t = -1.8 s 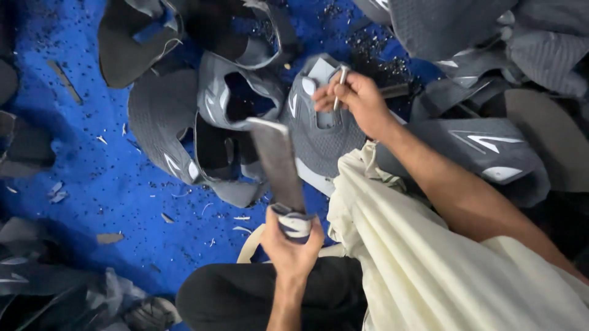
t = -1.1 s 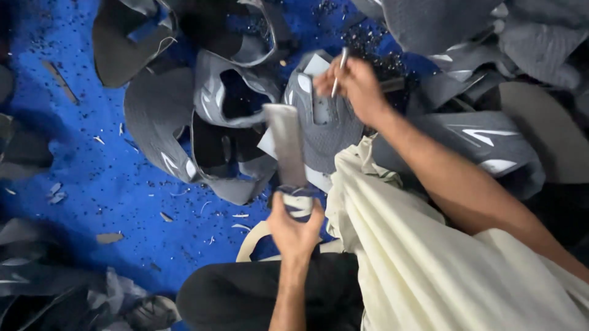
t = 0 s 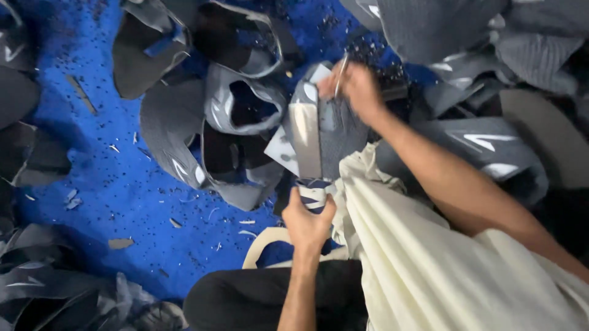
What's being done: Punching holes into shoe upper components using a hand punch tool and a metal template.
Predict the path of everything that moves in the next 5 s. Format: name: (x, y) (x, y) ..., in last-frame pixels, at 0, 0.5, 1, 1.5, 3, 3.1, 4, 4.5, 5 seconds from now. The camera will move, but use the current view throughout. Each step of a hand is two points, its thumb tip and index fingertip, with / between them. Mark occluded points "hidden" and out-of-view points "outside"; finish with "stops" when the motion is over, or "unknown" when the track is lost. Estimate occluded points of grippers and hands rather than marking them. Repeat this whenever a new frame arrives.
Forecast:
flat metal striking bar with cloth-wrapped handle: (308, 158) (318, 127) (187, 245) (276, 174) (295, 149) (278, 162) (307, 250) (312, 251) (312, 251)
slim metal hole punch: (341, 74) (324, 87) (310, 99) (311, 96) (308, 89) (315, 59) (357, 59) (366, 138) (369, 117)
grey knit shoe upper: (329, 124) (329, 124) (329, 124) (329, 124) (329, 124) (329, 124) (325, 111) (311, 173) hidden
left hand: (332, 193)/(311, 188) (328, 172)/(304, 167) (295, 251)/(272, 245) (309, 212)/(291, 208) (311, 186)/(292, 179) (309, 195)/(289, 194) (321, 280)/(289, 267) (292, 192)/(260, 163) (262, 125)/(252, 106)
right hand: (333, 81)/(327, 82) (329, 74)/(324, 71) (304, 106)/(299, 107) (304, 100)/(302, 101) (304, 89)/(299, 88) (308, 63)/(306, 68) (338, 73)/(358, 47) (343, 156)/(349, 126) (355, 122)/(343, 131)

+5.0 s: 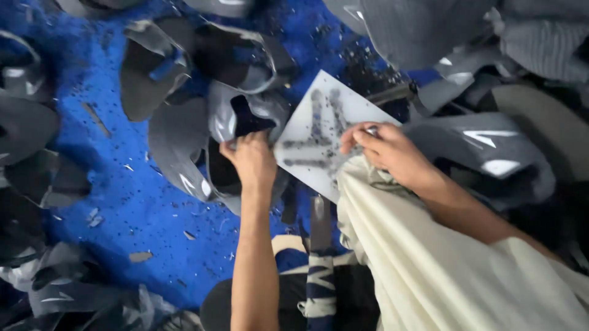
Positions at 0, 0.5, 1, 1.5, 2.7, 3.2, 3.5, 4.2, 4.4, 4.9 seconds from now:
flat metal striking bar with cloth-wrapped handle: (320, 262) (320, 262) (320, 262) (320, 262) (270, 214) (307, 189) (210, 278) (264, 279) (325, 157) (328, 150)
slim metal hole punch: (371, 132) hidden hidden hidden (338, 122) (357, 91) (340, 101) (342, 98) (342, 96) (340, 91)
grey knit shoe upper: (247, 114) (327, 148) (337, 92) (334, 136) (332, 129) stops
left hand: (267, 144)/(257, 127) (303, 221)/(275, 197) (301, 128)/(325, 98) (316, 174)/(333, 150) (325, 282)/(272, 239) (335, 224)/(317, 216) (308, 256)/(270, 242) (323, 220)/(297, 219) (342, 198)/(321, 191) (341, 197)/(321, 186)
right hand: (357, 138)/(346, 147) (354, 162)/(344, 155) (361, 72)/(350, 51) (375, 148)/(351, 132) (339, 124)/(330, 124) (345, 100)/(337, 104) (337, 112)/(332, 114) (336, 103)/(334, 103) stops

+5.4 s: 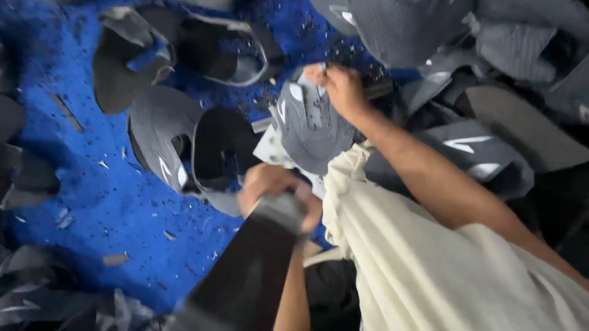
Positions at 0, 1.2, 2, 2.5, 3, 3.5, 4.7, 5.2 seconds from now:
flat metal striking bar with cloth-wrapped handle: (248, 271) (230, 186) (274, 182) (246, 291) (188, 318) (291, 248) (304, 251) (304, 251)
slim metal hole punch: (323, 75) (302, 91) (300, 110) (299, 92) (301, 68) (350, 61) (377, 124) (388, 119)
grey knit shoe upper: (230, 50) (230, 50) (230, 50) (230, 50) (230, 50) (230, 50) (230, 50) (270, 79)
left hand: (311, 186)/(279, 180) (294, 221)/(265, 221) (311, 193)/(289, 188) (295, 211)/(264, 210) (281, 236)/(232, 230) (312, 269)/(287, 264) (194, 92)/(161, 75) (277, 136)/(281, 129)
right hand: (319, 76)/(317, 75) (296, 96)/(294, 98) (294, 106)/(293, 105) (297, 94)/(292, 90) (294, 67)/(293, 71) (337, 66)/(332, 62) (362, 123)/(350, 127) (378, 99)/(358, 105)

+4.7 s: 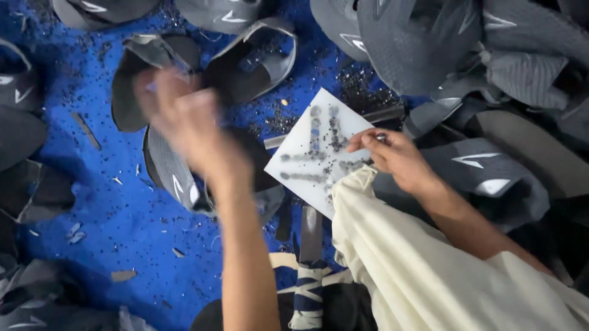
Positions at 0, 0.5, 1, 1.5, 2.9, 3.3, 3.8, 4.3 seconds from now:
flat metal striking bar with cloth-wrapped handle: (310, 268) (310, 268) (310, 268) (310, 268) (310, 268) (310, 268) (301, 251) (193, 322)
slim metal hole punch: (380, 139) (390, 135) (342, 155) hidden hidden (357, 101) (326, 117) (324, 133)
grey knit shoe upper: (250, 63) (279, 92) (283, 166) (326, 128) (317, 129) stops
left hand: (206, 103)/(175, 86) (283, 147)/(287, 141) (265, 166)/(257, 158) (298, 148)/(313, 128) (299, 157)/(278, 130) (304, 161)/(276, 135) (320, 275)/(290, 247) (299, 274)/(259, 253)
right hand: (365, 138)/(354, 141) (381, 115)/(362, 120) (332, 160)/(322, 137) (352, 105)/(333, 97) (389, 119)/(383, 105) (354, 109)/(348, 106) (321, 121)/(320, 124) (322, 137)/(309, 130)

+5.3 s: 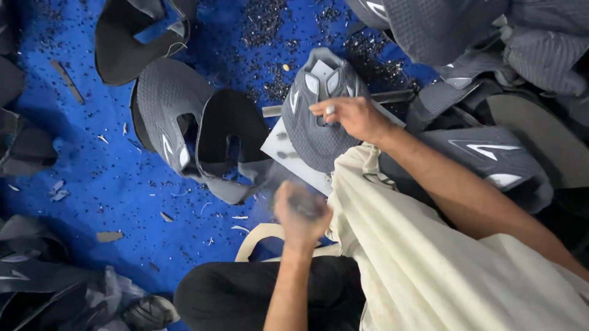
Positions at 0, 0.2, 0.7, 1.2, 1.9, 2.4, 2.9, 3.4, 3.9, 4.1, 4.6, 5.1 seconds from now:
flat metal striking bar with cloth-wrapped handle: (285, 193) (300, 157) (313, 151) (312, 143) (301, 149) (223, 324) (267, 167) (302, 142) (271, 175) (289, 150) (300, 142) (283, 127)
slim metal hole punch: (329, 111) (346, 73) (340, 85) (332, 82) (344, 57) (314, 93) (321, 69) (317, 84) (313, 98) (327, 63) (320, 70) (312, 75)
left hand: (326, 203)/(301, 191) (324, 200)/(303, 190) (329, 190)/(309, 182) (325, 187)/(304, 175) (320, 186)/(302, 176) (294, 266)/(249, 258) (308, 207)/(283, 204) (317, 185)/(297, 181) (313, 186)/(290, 182) (314, 190)/(295, 184) (318, 179)/(298, 172) (309, 169)/(288, 163)
right hand: (330, 109)/(326, 111) (334, 81)/(329, 88) (336, 88)/(328, 83) (327, 84)/(320, 82) (341, 65)/(329, 61) (308, 99)/(303, 100) (319, 74)/(315, 75) (310, 106)/(303, 101) (314, 95)/(311, 96) (315, 71)/(311, 75) (316, 73)/(308, 67) (314, 71)/(307, 65)

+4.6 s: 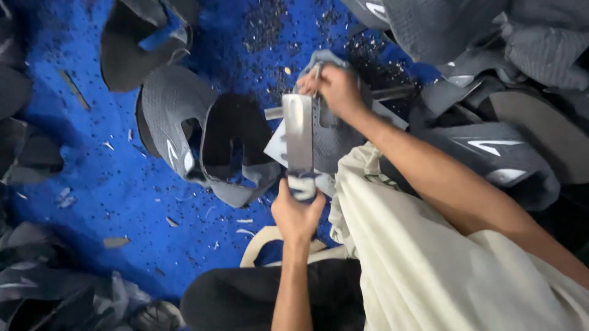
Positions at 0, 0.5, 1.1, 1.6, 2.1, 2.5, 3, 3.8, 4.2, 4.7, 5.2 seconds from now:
flat metal striking bar with cloth-wrapped handle: (299, 149) (281, 135) (315, 258) (315, 258) (315, 258) (315, 258) (315, 258) (317, 249) (274, 203) (301, 172) (269, 278)
slim metal hole punch: (317, 78) (310, 84) (386, 79) (376, 95) (343, 142) hidden hidden (335, 104) (329, 110) (350, 84) (330, 112)
grey knit shoe upper: (237, 149) (237, 149) (237, 149) (237, 149) (283, 160) (309, 119) (332, 113) (325, 116) stops
left hand: (319, 185)/(299, 179) (309, 175)/(288, 170) (303, 137)/(274, 118) (202, 155)/(167, 151) (277, 206)/(243, 194) (278, 126)/(274, 124) (309, 164)/(321, 145) (332, 265)/(301, 232) (316, 261)/(267, 221) (326, 207)/(309, 201) (324, 226)/(295, 219)
right hand: (313, 82)/(305, 77) (311, 79)/(304, 75) (379, 89)/(368, 72) (365, 106)/(353, 98) (336, 157)/(322, 141) (335, 118)/(334, 104) (376, 134)/(348, 113) (328, 108)/(329, 110) (330, 116)/(325, 116) (337, 96)/(330, 103) (331, 113)/(326, 116)

